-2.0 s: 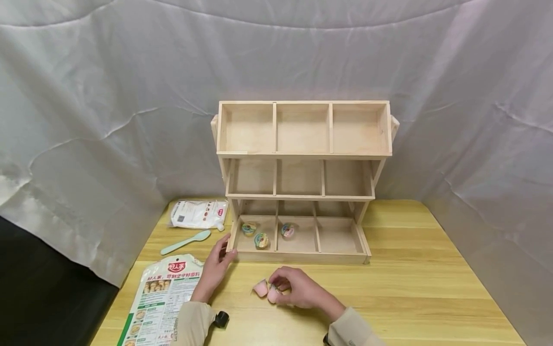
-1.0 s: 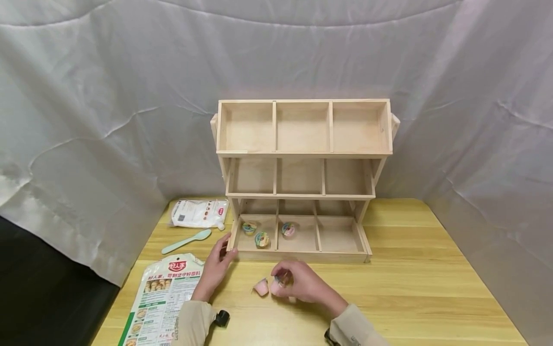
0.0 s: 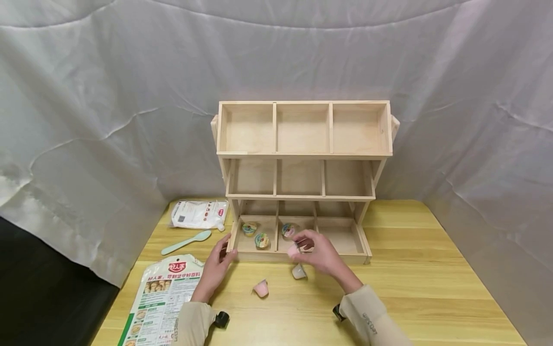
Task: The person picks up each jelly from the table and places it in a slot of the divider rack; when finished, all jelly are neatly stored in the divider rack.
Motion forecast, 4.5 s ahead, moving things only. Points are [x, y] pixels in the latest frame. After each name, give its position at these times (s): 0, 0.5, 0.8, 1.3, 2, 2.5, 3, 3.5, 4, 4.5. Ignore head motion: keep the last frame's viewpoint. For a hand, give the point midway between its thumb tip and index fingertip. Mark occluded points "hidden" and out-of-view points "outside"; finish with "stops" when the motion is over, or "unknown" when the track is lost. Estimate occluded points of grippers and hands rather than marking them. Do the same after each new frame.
pink jelly cup: [296, 250] [299, 241] [301, 238] [303, 238] stops
right hand: [293, 250] [297, 241] [298, 238] [299, 240] [298, 241] [298, 241] [298, 242] [298, 242] [299, 239] [307, 243]

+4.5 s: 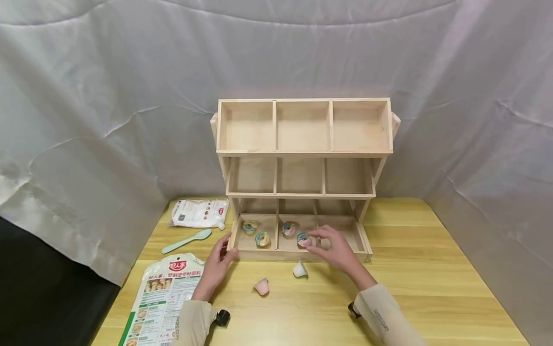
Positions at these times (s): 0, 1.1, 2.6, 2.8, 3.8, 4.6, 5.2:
white jelly cup: [300, 270] [299, 271] [302, 262] [303, 258] [325, 227] stops
right hand: [308, 242] [300, 270] [303, 263] [304, 259] [327, 228] stops

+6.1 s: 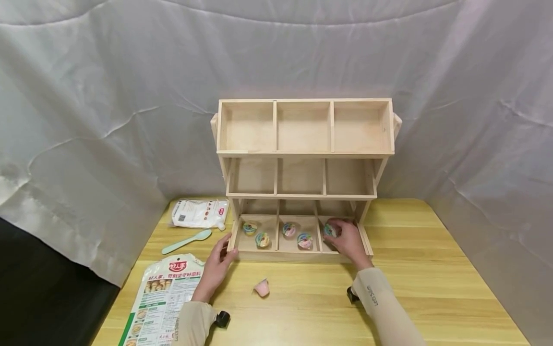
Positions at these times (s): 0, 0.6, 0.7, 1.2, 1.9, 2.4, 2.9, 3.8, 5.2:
pink jelly cup: [262, 287] [262, 287] [262, 287] [262, 287] [262, 287] [262, 287] [261, 288] [262, 288] [283, 253]
right hand: [327, 230] [327, 230] [327, 231] [327, 229] [292, 237] [262, 275] [258, 282] [258, 282] [287, 245]

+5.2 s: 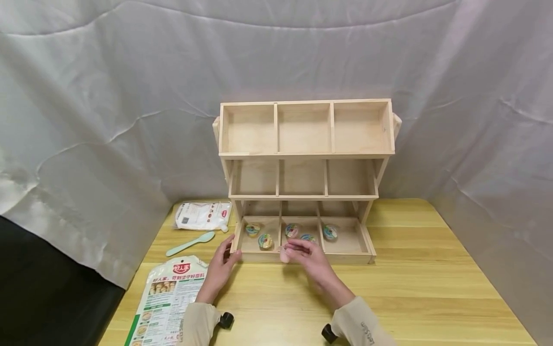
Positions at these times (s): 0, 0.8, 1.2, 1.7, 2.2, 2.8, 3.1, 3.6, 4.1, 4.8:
pink jelly cup: [286, 254] [316, 241] [328, 238] [337, 234] [344, 234] [349, 236] [350, 237] [350, 239] stops
right hand: [289, 246] [322, 236] [332, 235] [340, 231] [347, 232] [346, 235] [349, 236] [349, 238] stops

